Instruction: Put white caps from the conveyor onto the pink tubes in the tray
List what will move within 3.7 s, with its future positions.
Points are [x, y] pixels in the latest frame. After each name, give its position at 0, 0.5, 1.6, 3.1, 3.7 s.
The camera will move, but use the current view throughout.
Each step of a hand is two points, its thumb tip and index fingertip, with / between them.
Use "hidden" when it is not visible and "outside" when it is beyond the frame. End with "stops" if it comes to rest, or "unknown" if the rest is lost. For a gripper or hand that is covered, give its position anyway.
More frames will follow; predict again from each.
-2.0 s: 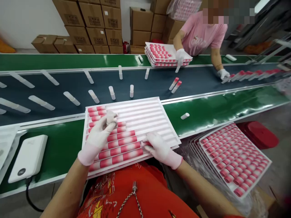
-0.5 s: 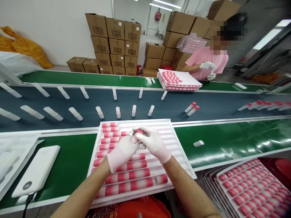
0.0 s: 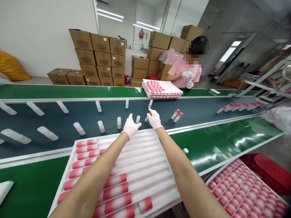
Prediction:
white tube: [147, 118] [145, 126] stops
pink gradient cap: [150, 113] [146, 122] stops
white tube: [138, 119] hidden [124, 168] [166, 121] [166, 121]
pink gradient cap: [143, 206] [143, 206] [137, 159] [170, 116] [170, 116]
white tube: [105, 130] [105, 130] [105, 130] [110, 129] [111, 158]
pink gradient cap: hidden hidden hidden [122, 166] [128, 151]
right hand: [149, 114]/[148, 110] [142, 143]/[138, 136] [140, 160]/[136, 143] [121, 185]/[117, 174] [130, 152]/[125, 145]

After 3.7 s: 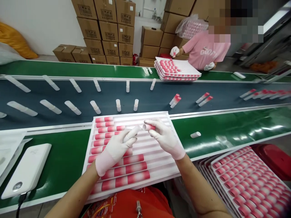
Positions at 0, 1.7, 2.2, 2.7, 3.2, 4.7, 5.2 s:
white tube: [132, 133] [139, 130] [161, 95] [153, 104] [153, 104] [156, 100] [163, 95]
pink gradient cap: [149, 127] [139, 125] [168, 92] [154, 97] [154, 97] [158, 108] [163, 100]
white tube: [136, 105] [136, 105] [136, 105] [138, 101] [126, 140] hidden hidden
pink gradient cap: hidden hidden hidden hidden [146, 144] hidden [157, 98]
right hand: [148, 129]/[143, 122] [135, 129]/[136, 125] [162, 94]/[162, 92] [152, 109]/[154, 102] [144, 147]/[142, 141] [153, 98]/[155, 101] [159, 98]/[159, 98]

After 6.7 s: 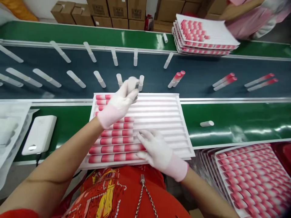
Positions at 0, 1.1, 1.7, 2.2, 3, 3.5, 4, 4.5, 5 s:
white tube: [132, 85] [137, 125] [137, 121] [143, 121] [163, 72] [168, 78] stops
pink gradient cap: hidden [151, 122] [146, 115] [151, 112] [169, 63] [162, 72] stops
white tube: [141, 83] [141, 83] [141, 83] [141, 83] [156, 72] [93, 99] [114, 120] [135, 139] [131, 140]
pink gradient cap: hidden [142, 155] [142, 155] [142, 155] [142, 155] [142, 155] [142, 154] [155, 131] [136, 131]
left hand: [132, 93]/[134, 87] [136, 129]/[140, 124] [143, 125]/[141, 129] [151, 126]/[146, 128] [158, 78]/[156, 80] [105, 101]/[109, 100] [119, 125]/[122, 120] [140, 139]/[143, 132] [139, 129]/[139, 128]
right hand: [138, 150]/[137, 135] [155, 122]/[152, 113] [148, 118]/[144, 108] [147, 115]/[143, 106] [161, 72]/[161, 68] [156, 81]/[162, 69] [145, 156]/[142, 150] [157, 130]/[154, 114] [128, 131]/[130, 122]

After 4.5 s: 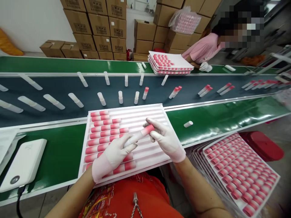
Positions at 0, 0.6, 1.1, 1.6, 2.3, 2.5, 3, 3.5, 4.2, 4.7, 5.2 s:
white tube: [134, 138] [131, 137] [144, 108] [152, 96] stops
pink gradient cap: [148, 130] [133, 131] [153, 102] [154, 90] [160, 90] stops
white tube: [136, 97] [136, 97] [136, 97] [142, 90] [114, 128] [126, 126] [126, 128] [147, 90] [144, 93] stops
pink gradient cap: hidden hidden hidden hidden [129, 114] [133, 112] [130, 122] [151, 85] [147, 87] stops
white tube: [121, 97] [121, 97] [121, 97] [121, 97] [121, 97] [121, 97] [121, 97] [121, 97] [89, 117] [121, 127] [127, 127]
pink gradient cap: hidden hidden hidden hidden hidden hidden hidden hidden [124, 131] [133, 111] [132, 117]
left hand: [137, 142]/[138, 138] [135, 135]/[135, 135] [141, 121]/[137, 109] [145, 94]/[144, 95] [122, 132]/[123, 129] [131, 132]/[133, 128] [134, 131]/[134, 130] unknown
right hand: [149, 131]/[145, 119] [127, 134]/[128, 127] [148, 105]/[147, 102] [150, 99]/[155, 93] [134, 119]/[133, 111] [139, 114]/[139, 106] [131, 128]/[128, 117] [149, 88]/[150, 84] [126, 139]/[121, 135] [138, 115]/[138, 106] [135, 121]/[131, 113]

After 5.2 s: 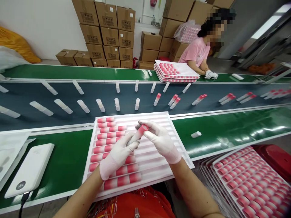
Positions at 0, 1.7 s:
white tube: [135, 137] [161, 105]
pink gradient cap: [142, 130] [165, 100]
white tube: [137, 104] [123, 103]
left hand: [138, 142]/[137, 142] [129, 106]/[129, 104]
right hand: [143, 131]/[139, 123] [131, 147]/[129, 138]

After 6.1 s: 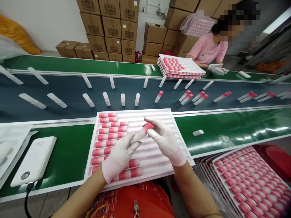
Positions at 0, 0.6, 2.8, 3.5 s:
white tube: [138, 136] [137, 138] [170, 104] [170, 104]
pink gradient cap: [148, 128] [140, 132] [176, 98] [176, 98]
white tube: [137, 99] [137, 99] [126, 108] [136, 143]
pink gradient cap: [136, 173] [136, 173] [126, 174] [146, 135]
left hand: [140, 140]/[140, 137] [140, 139]/[138, 141] [129, 105]/[130, 105] [138, 145]/[139, 141]
right hand: [149, 129]/[145, 119] [135, 137]/[134, 132] [129, 173]/[128, 164] [147, 133]/[150, 123]

